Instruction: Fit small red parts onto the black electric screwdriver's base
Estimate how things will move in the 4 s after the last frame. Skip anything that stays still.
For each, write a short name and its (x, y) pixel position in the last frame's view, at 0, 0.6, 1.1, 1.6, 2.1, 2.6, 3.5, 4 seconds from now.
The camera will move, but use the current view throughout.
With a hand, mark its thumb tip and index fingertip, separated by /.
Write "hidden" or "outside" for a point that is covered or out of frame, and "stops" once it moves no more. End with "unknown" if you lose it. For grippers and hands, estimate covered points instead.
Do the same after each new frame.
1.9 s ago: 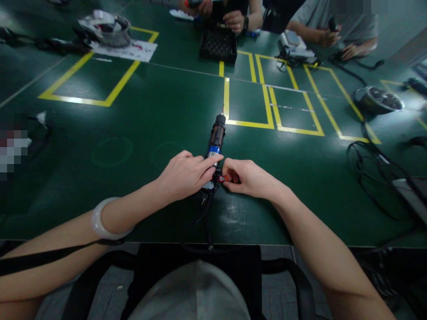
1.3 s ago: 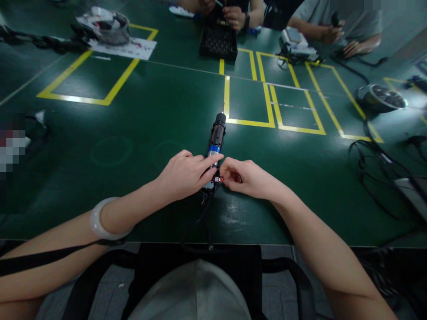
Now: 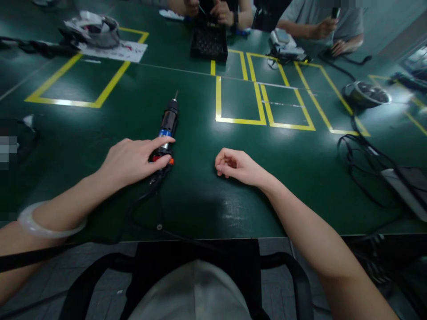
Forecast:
black and blue electric screwdriver: (165, 134) (96, 97) (98, 96) (102, 99) (167, 124) (205, 142) (196, 136) (198, 139)
small red part: (170, 161) (107, 118) (115, 122) (121, 121) (176, 137) (213, 155) (213, 161) (209, 165)
left hand: (169, 156)/(172, 139) (105, 111)/(103, 100) (115, 116)/(109, 104) (111, 107)/(111, 105) (171, 139)/(176, 133) (206, 159)/(211, 149) (199, 150)/(203, 140) (201, 153)/(204, 141)
right hand: (217, 170)/(219, 168) (215, 168)/(217, 168) (215, 170)/(216, 169) (215, 170)/(215, 170) (215, 169)/(216, 169) (223, 159)/(217, 152) (219, 163)/(212, 161) (211, 169)/(209, 168)

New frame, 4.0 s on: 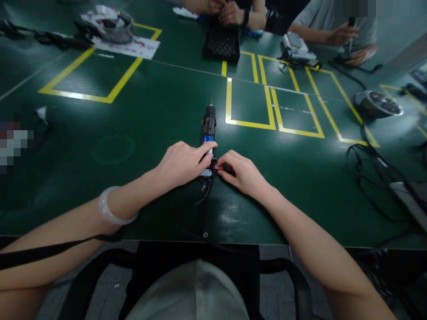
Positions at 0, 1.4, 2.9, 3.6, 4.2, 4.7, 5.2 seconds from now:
black and blue electric screwdriver: (208, 140) (207, 140) (123, 92) (165, 117) (203, 140) (212, 147) (208, 143)
small red part: (218, 167) (212, 168) (134, 118) (173, 139) (208, 158) (218, 167) (220, 170)
left hand: (211, 154)/(214, 143) (210, 162)/(213, 145) (133, 113)/(124, 97) unknown
right hand: (221, 171)/(218, 170) (223, 176)/(218, 172) (227, 167)/(222, 166) (225, 167)/(220, 168) (228, 165)/(222, 165) (228, 171)/(221, 162) (223, 174)/(223, 171)

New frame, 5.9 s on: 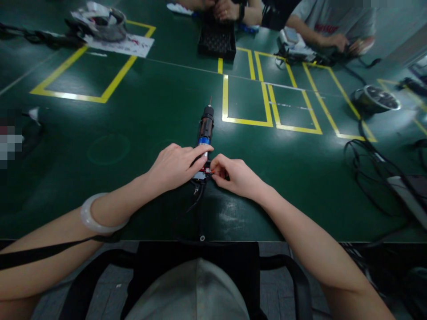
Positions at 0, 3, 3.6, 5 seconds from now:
black and blue electric screwdriver: (204, 142) (115, 89) (175, 126) (205, 146)
small red part: (209, 171) (134, 112) (187, 143) (212, 174)
left hand: (206, 157)/(211, 149) (121, 102)/(125, 96) (179, 144)/(184, 136) (208, 164)/(214, 156)
right hand: (215, 177)/(213, 173) (221, 167)/(214, 169) (221, 167)/(215, 168) (220, 179)/(217, 180)

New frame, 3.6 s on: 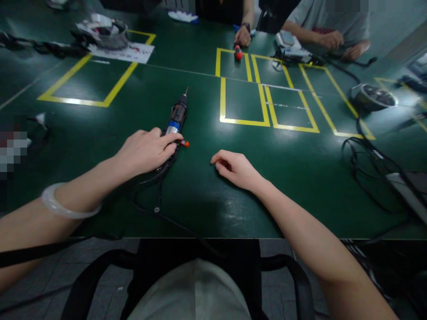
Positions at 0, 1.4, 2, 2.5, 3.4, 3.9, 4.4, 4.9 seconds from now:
black and blue electric screwdriver: (173, 127) (203, 145) (203, 146) (203, 146) (144, 104) (120, 95) (120, 95) (126, 99)
small red part: (185, 143) (210, 173) (210, 173) (211, 174) (149, 123) (129, 114) (139, 118) (141, 117)
left hand: (177, 144)/(183, 136) (206, 163)/(211, 155) (206, 163)/(211, 155) (207, 170)/(209, 155) (145, 116)/(149, 107) (130, 107)/(125, 99) (123, 103)/(125, 100) (128, 113)/(132, 106)
right hand: (219, 166)/(212, 167) (217, 177)/(214, 179) (213, 177)/(211, 178) (218, 178)/(216, 177) (222, 170)/(219, 169) stops

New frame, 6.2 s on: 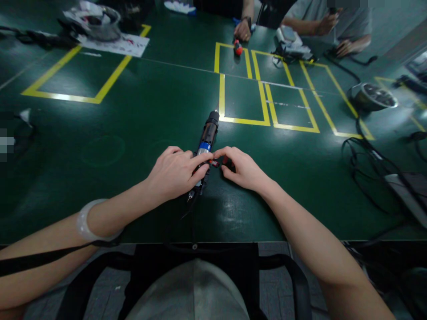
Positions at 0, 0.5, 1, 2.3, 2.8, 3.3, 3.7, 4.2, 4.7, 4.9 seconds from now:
black and blue electric screwdriver: (205, 148) (199, 146) (198, 147) (199, 146) (198, 146) (196, 145) (174, 130) (121, 94) stops
small red part: (214, 163) (215, 166) (217, 169) (205, 176) (205, 176) (198, 176) (174, 158) (128, 116) (132, 119) (148, 127)
left hand: (208, 166)/(211, 155) (204, 164)/(207, 154) (203, 164)/(207, 155) (200, 162)/(206, 154) (203, 168)/(206, 154) (197, 169)/(202, 153) (172, 151)/(179, 135) (124, 109)/(127, 99) (129, 111)/(126, 98) (128, 107)/(127, 99)
right hand: (224, 168)/(215, 161) (214, 170)/(210, 162) (222, 171)/(218, 170) (210, 181)/(210, 181) (209, 178)/(212, 180) (211, 179)/(212, 179) (214, 177)/(215, 178) stops

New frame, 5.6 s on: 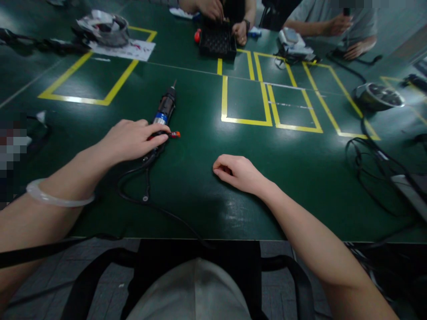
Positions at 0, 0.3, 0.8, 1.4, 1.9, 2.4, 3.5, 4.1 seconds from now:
black and blue electric screwdriver: (161, 118) (197, 139) (202, 136) (201, 134) (200, 133) (200, 133) (200, 134) (193, 127)
small red part: (175, 134) (208, 143) (212, 150) (217, 158) (211, 159) (208, 159) (208, 160) (192, 152)
left hand: (167, 137)/(169, 130) (200, 162)/(201, 152) (207, 153)/(208, 146) (199, 145)/(207, 139) (203, 149)/(208, 138) (204, 153)/(207, 138) (203, 149)/(207, 139) (190, 144)/(196, 132)
right hand: (216, 171)/(216, 174) (219, 165)/(215, 165) (229, 158)/(216, 148) (217, 162)/(216, 160) (210, 164)/(209, 162) (209, 164)/(207, 159) (213, 169)/(201, 160) (220, 167)/(211, 159)

